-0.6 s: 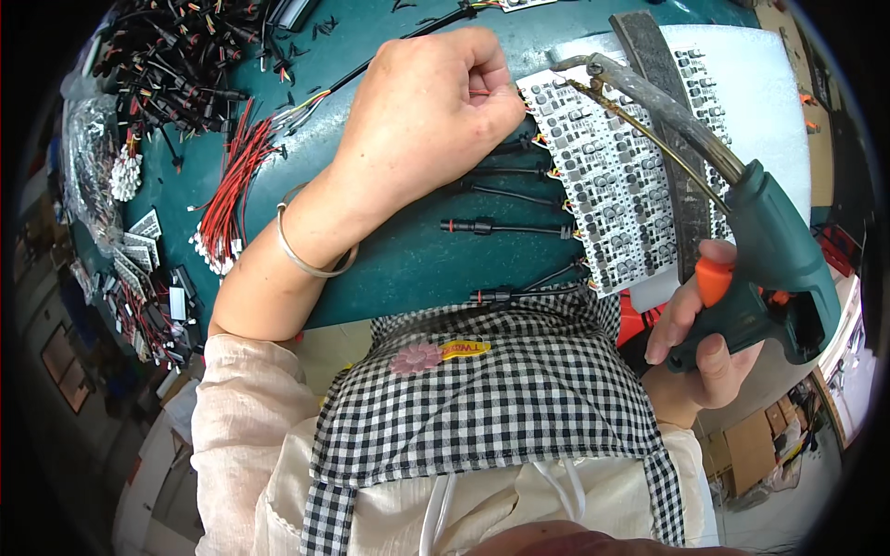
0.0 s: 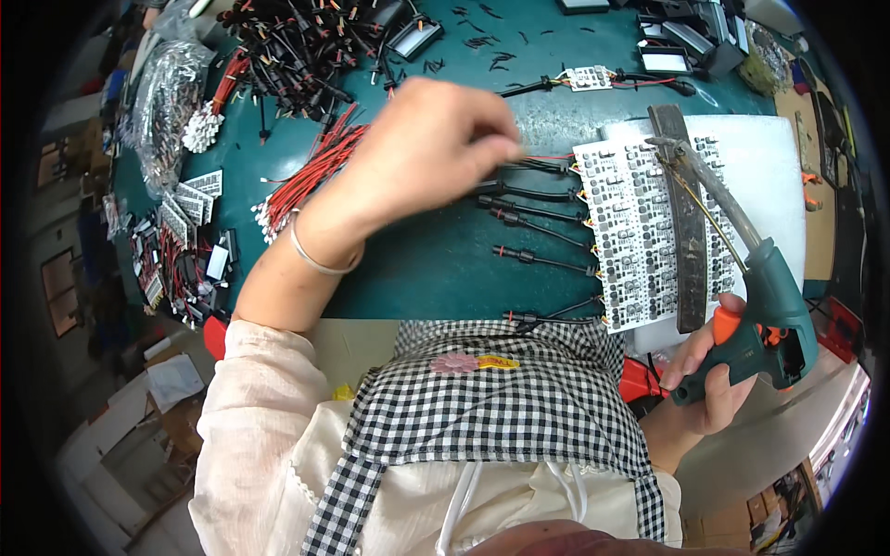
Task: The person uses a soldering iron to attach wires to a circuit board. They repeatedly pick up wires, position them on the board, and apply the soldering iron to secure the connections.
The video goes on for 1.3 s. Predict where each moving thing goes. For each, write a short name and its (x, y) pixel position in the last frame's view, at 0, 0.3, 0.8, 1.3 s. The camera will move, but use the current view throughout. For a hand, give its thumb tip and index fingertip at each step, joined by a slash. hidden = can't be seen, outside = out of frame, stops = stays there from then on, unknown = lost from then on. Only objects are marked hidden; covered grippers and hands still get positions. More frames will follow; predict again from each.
green soldering gun: (768, 299) (772, 302) (768, 248) (738, 239)
small black box with white label: (414, 38) (432, 32) (638, 273) (604, 329)
red and black wire with white connector: (528, 157) (487, 148) stops
left hand: (508, 144)/(501, 130) (424, 41)/(415, 33) (596, 282)/(608, 262) (559, 308)/(585, 301)
right hand: (723, 368)/(727, 289) (718, 371)/(730, 287) (700, 297)/(719, 218) (629, 343)/(684, 236)

